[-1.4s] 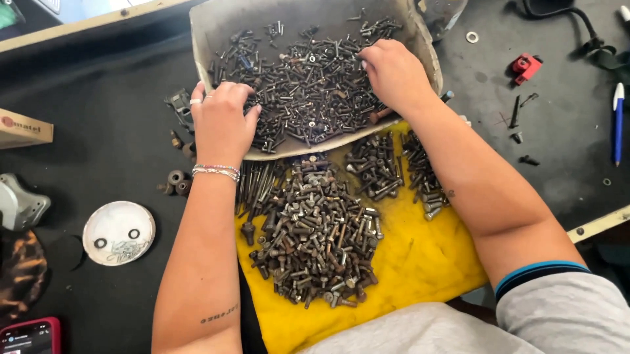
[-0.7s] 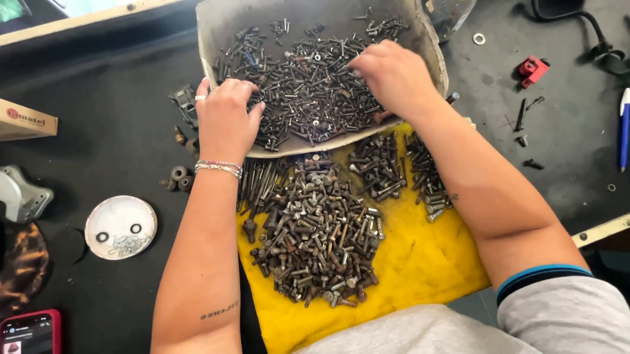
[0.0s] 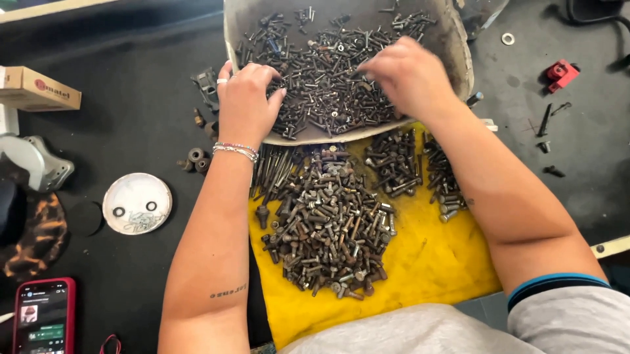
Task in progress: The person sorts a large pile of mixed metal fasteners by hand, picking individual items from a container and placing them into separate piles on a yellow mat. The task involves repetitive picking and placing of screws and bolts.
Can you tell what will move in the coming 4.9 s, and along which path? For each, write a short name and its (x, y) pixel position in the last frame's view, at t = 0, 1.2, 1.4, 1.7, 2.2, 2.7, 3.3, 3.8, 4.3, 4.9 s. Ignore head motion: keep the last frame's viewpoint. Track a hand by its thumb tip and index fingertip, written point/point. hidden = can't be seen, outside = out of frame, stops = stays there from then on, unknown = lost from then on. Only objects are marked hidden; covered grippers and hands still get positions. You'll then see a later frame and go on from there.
left hand: (284, 89)/(278, 81) (282, 90)/(277, 81) (281, 91)/(277, 80) (282, 93)/(278, 81) (282, 91)/(279, 80) (274, 89)/(279, 80) (279, 89)/(279, 79) (279, 89)/(279, 80) (278, 90)/(279, 79) (303, 65)/(301, 48)
right hand: (375, 72)/(362, 72) (368, 75)/(367, 71) (357, 86)/(354, 80) (353, 93)/(350, 93) (368, 85)/(364, 83) (380, 63)/(375, 58) (383, 75)/(379, 75) (389, 79)/(387, 77) (392, 51)/(390, 50) (393, 52)/(389, 50)

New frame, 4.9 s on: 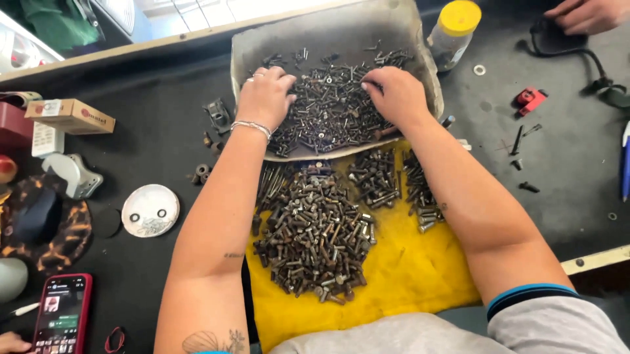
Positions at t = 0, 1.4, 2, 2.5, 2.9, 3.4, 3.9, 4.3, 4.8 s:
left hand: (293, 95)/(292, 82) (333, 102)/(340, 101) (352, 132)/(357, 121) (258, 96)/(262, 85) (251, 98)/(261, 92) (252, 99)/(261, 93) stops
right hand: (366, 84)/(365, 82) (365, 87)/(364, 85) (365, 87)/(364, 87) (374, 79)/(374, 75) (368, 86)/(369, 82) (392, 73)/(390, 71) (383, 73)/(381, 71) (361, 90)/(358, 88) (353, 113)/(354, 109)

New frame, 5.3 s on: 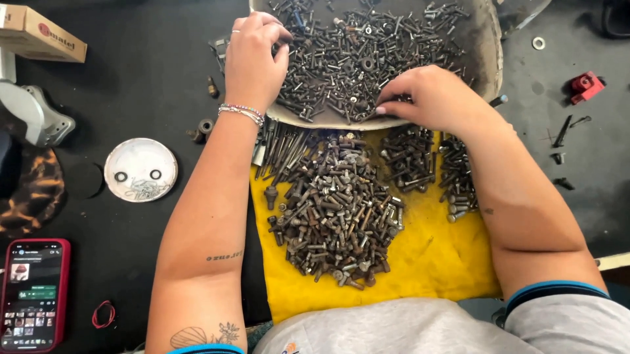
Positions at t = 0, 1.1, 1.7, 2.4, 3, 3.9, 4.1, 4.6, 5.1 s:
right hand: (383, 107)/(384, 100) (387, 91)/(388, 82) (384, 82)/(387, 79) (380, 92)/(383, 87) (366, 89)/(370, 87) (382, 85)/(384, 80) (381, 93)/(382, 88) (386, 81)/(388, 77) (430, 68)/(429, 63)

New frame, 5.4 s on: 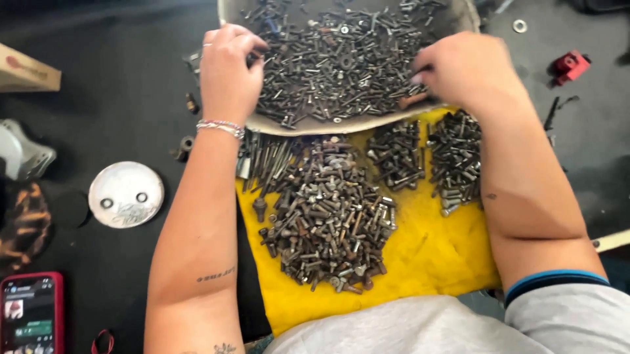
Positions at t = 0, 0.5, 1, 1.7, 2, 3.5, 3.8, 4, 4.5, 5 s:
right hand: (421, 79)/(419, 76) (446, 30)/(443, 29) (400, 42)/(398, 37) (407, 46)/(405, 40) (418, 47)/(417, 38) (396, 55)/(393, 52) (389, 54)/(386, 54) (388, 55)/(387, 55) (386, 57)/(384, 57) (387, 57)/(381, 55)

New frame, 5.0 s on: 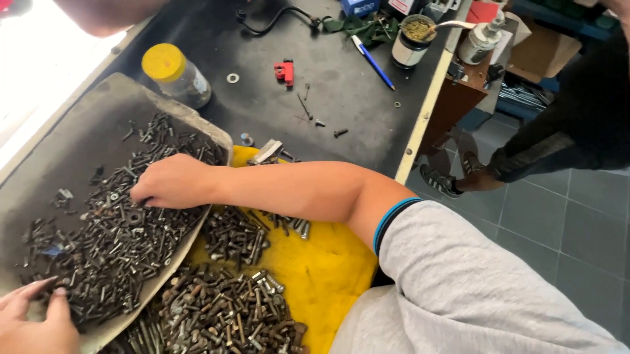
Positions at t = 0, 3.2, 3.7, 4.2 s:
small bunch of dark screws: (51, 289) (38, 293) stops
left hand: (59, 293)/(53, 279) (44, 289)/(47, 279) stops

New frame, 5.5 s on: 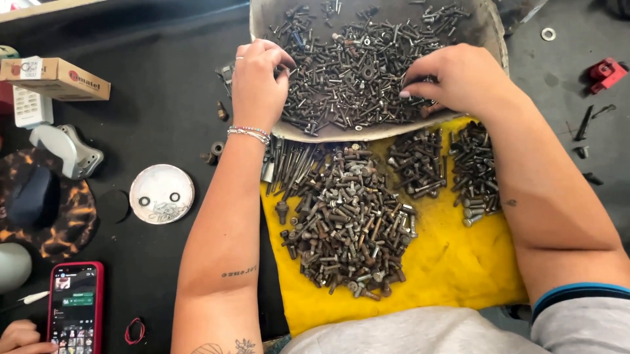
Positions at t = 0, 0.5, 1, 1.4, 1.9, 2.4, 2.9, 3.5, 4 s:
right hand: (408, 91)/(412, 83) (410, 77)/(409, 71) (409, 67)/(407, 66) (401, 72)/(399, 67) (410, 65)/(406, 61) (476, 29)/(483, 21) (455, 66)/(454, 60) (451, 52)/(453, 48) (437, 54)/(439, 50)

